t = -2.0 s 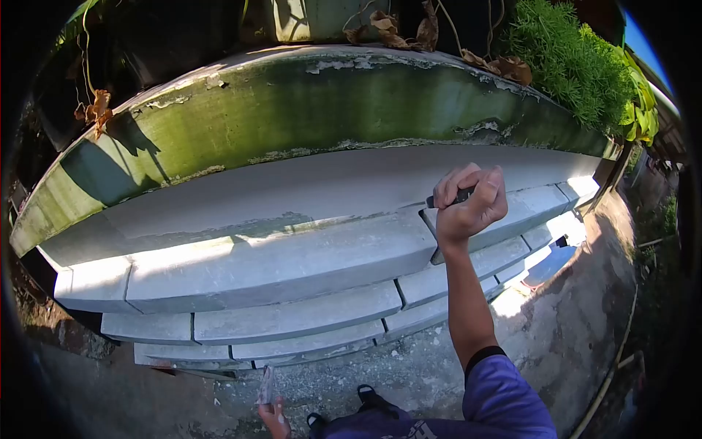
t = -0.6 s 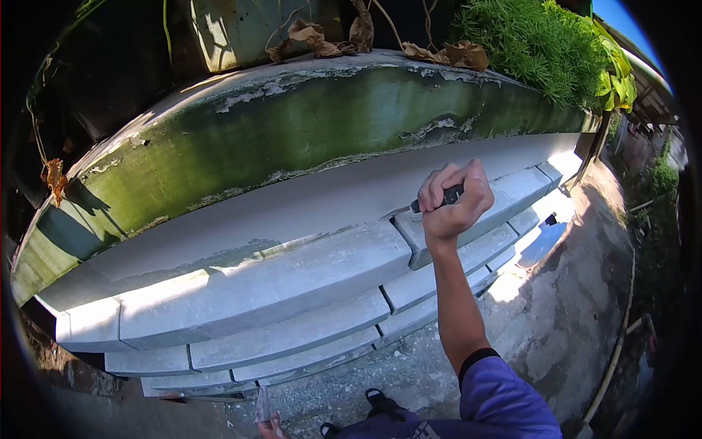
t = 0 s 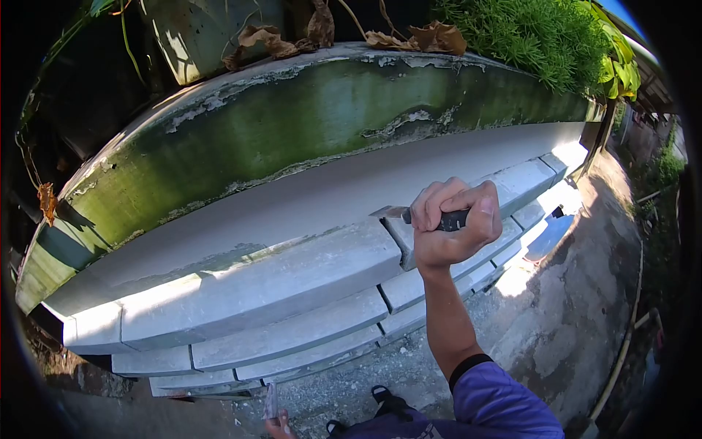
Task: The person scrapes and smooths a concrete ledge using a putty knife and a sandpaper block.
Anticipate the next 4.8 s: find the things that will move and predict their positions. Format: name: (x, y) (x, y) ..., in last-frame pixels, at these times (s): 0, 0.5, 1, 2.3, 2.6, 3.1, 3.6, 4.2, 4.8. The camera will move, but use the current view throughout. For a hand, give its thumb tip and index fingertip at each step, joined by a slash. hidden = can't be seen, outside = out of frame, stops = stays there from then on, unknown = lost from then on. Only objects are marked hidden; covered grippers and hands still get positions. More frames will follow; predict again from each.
black-handled putty knife: (415, 216) (403, 215) (386, 231) (473, 428) (498, 380) (537, 326) (538, 333) (517, 349) (477, 328)
folded reddish sandpaper block: (271, 402) (282, 406) (271, 415) (164, 340) (217, 319) (416, 227) (420, 230) (370, 350) (307, 408)
left hand: (284, 413)/(276, 407) (291, 417)/(282, 412) (286, 424)/(277, 419) (178, 361)/(165, 344) (257, 329)/(218, 306) (464, 234)/(422, 213) (455, 236)/(421, 221) (396, 357)/(381, 335) (322, 410)/(310, 401)
right hand: (484, 191)/(453, 213) (481, 188)/(448, 208) (455, 192)/(424, 210) (505, 413)/(498, 423) (523, 360)/(520, 369) (551, 303)/(551, 312) (552, 308)/(551, 318) (522, 331)/(527, 331) (494, 348)/(524, 336)

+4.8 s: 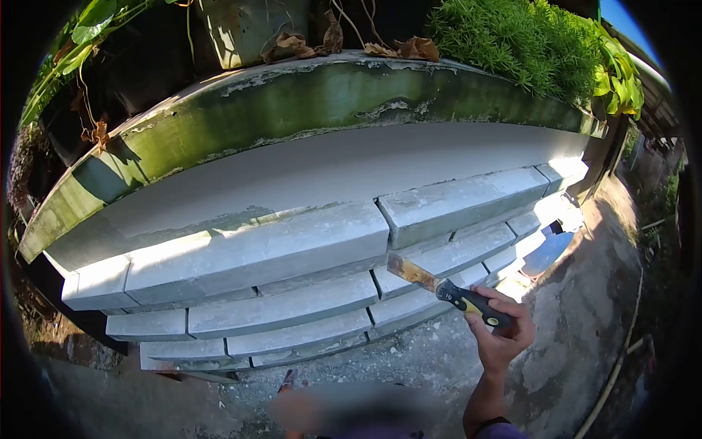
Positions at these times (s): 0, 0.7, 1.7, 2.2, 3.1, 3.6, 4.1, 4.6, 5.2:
black-handled putty knife: (448, 291) (402, 234) (403, 239) (399, 298) (381, 309) (248, 224) (244, 212) (243, 209) (257, 199)
folded reddish sandpaper block: (290, 381) (273, 384) (319, 396) (283, 375) (300, 375) (228, 410) (228, 408) (234, 395) (244, 377)
left hand: (304, 384)/(294, 374) (288, 388)/(278, 378) (327, 395)/(318, 389) (299, 380)/(287, 362) (310, 388)/(306, 372) (241, 418)/(231, 411) (238, 415)/(230, 410) (245, 402)/(240, 391) (252, 386)/(247, 375)
right hand: (464, 313)/(491, 302) (406, 253)/(424, 259) (409, 259)/(421, 255) (398, 324)/(417, 328) (416, 322)/(430, 312) (280, 219)/(258, 213) (255, 170)/(254, 191) (278, 181)/(262, 196) (276, 176)/(270, 188)

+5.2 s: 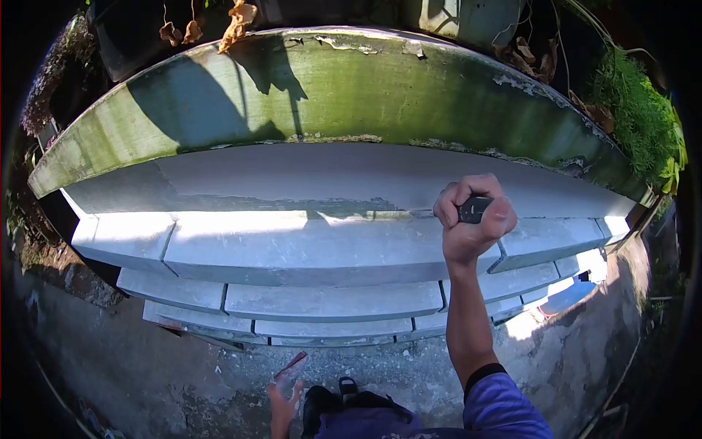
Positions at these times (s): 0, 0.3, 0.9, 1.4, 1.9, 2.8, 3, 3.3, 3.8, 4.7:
black-handled putty knife: (450, 211) (469, 216) (432, 194) (428, 204) (432, 211) (445, 200) (453, 212) (443, 206) (468, 224) (465, 215)
folded reddish sandpaper block: (290, 373) (292, 366) (226, 281) (230, 264) stops
left hand: (298, 384)/(294, 371) (302, 378)/(302, 363) (244, 304)/(238, 274) (247, 281)/(240, 255) stops
right hand: (509, 202)/(453, 198) (548, 216)/(480, 208) (525, 210)/(464, 211) (508, 199)/(454, 204) (510, 209)/(456, 208) (479, 179)/(440, 196) (496, 201)/(448, 209) (476, 190)/(436, 201) (529, 217)/(473, 217) (516, 214)/(468, 218)

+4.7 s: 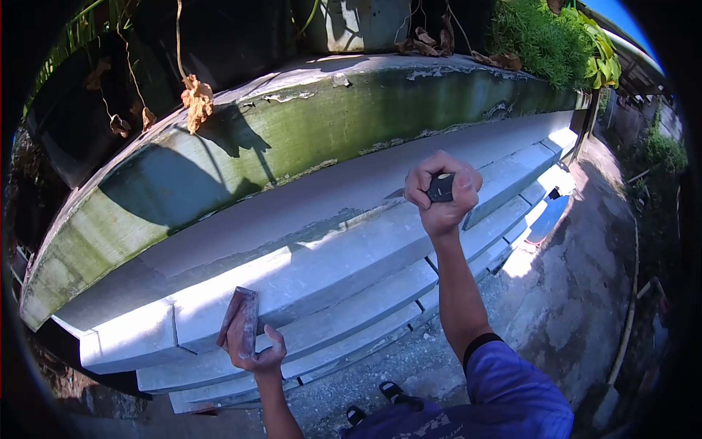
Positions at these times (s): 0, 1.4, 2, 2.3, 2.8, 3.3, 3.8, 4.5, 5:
black-handled putty knife: (422, 191) (489, 350) (528, 360) (553, 341) (550, 333) (522, 362) (501, 371) (469, 187) (446, 178)
folded reddish sandpaper block: (244, 319) (240, 322) (339, 276) (439, 210) (462, 364) (420, 429) outside (389, 395) (323, 380)
left hand: (263, 329)/(248, 312) (264, 331)/(247, 313) (385, 277)/(339, 261) (483, 212)/(445, 205) (474, 373)/(468, 359) (433, 428)/(425, 425) outside (396, 393)/(389, 383) (349, 374)/(320, 371)
right hand: (462, 173)/(425, 192) (506, 342)/(499, 354) (526, 350)/(522, 362) (553, 332)/(551, 342) (548, 323)/(551, 326) (522, 347)/(525, 346) (505, 353)/(512, 347) (494, 163)/(474, 165) (490, 154)/(469, 155)

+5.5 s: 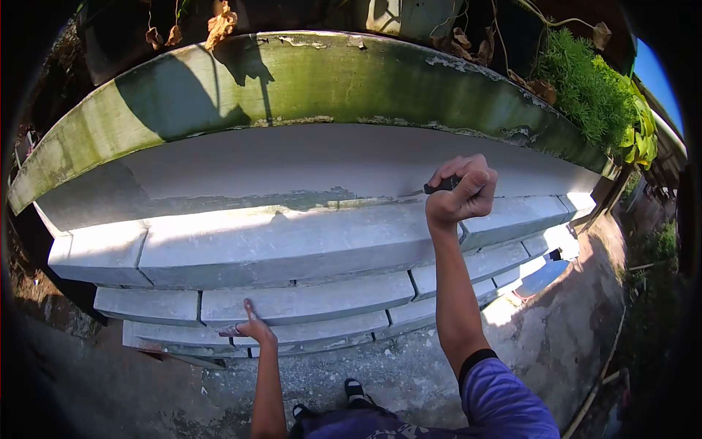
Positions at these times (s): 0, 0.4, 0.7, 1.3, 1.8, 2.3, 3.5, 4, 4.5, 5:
black-handled putty knife: (432, 188) (426, 184) (435, 196) (431, 195) (430, 194) (427, 189) (428, 193) (431, 193) (444, 187) (459, 188)
left hand: (246, 302)/(239, 315) (244, 303)/(246, 314) (239, 303)/(244, 314) (243, 305)/(245, 312) (243, 305)/(244, 313) (245, 305)/(241, 313) (243, 306)/(242, 313) (244, 304)/(242, 312) (243, 307)/(248, 310) (243, 305)/(253, 315)
right hand: (488, 182)/(468, 179) (492, 177)/(467, 172) (500, 203)/(472, 191) (483, 199)/(463, 187) (488, 211)/(468, 196) (475, 186)/(459, 183) (497, 203)/(469, 189) (502, 199)/(471, 191) (496, 178)/(471, 174) (516, 181)/(487, 177)

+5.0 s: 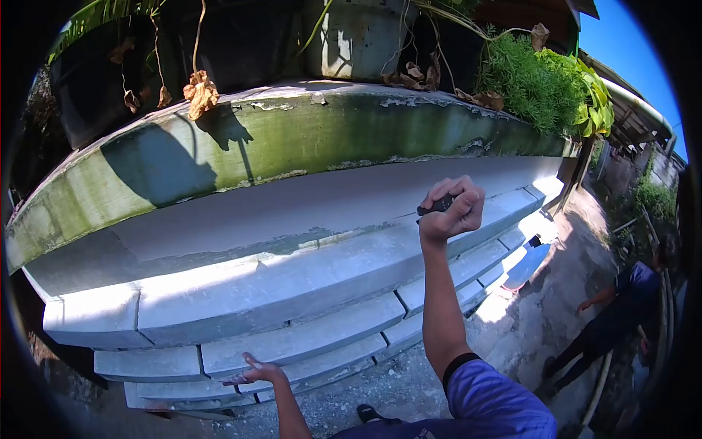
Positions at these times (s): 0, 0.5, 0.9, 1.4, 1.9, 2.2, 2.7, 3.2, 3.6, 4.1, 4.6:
black-handled putty knife: (426, 209) (427, 216) (474, 279) (461, 415) (475, 389) (505, 387) (516, 368) (458, 362) (474, 313) (472, 222) (449, 209)
folded reddish sandpaper block: (238, 379) (237, 379) (232, 379) (207, 333) (334, 271) (454, 233) (403, 399) outside outside hidden hidden
left hand: (243, 352)/(254, 360) (244, 353)/(246, 361) (245, 352)/(249, 364) (241, 342)/(207, 329) (368, 269)/(335, 262) (476, 242)/(458, 230) (414, 400)/(403, 393) outside outside outside outside/(274, 432)
right hand: (476, 192)/(449, 193) (444, 184)/(440, 193) (481, 295)/(482, 290) (478, 418)/(471, 418) (493, 388)/(488, 389) (520, 384)/(514, 386) (528, 368)/(522, 371) (467, 366)/(464, 362) (488, 321)/(484, 307) (488, 219)/(508, 207) (477, 188)/(470, 189)

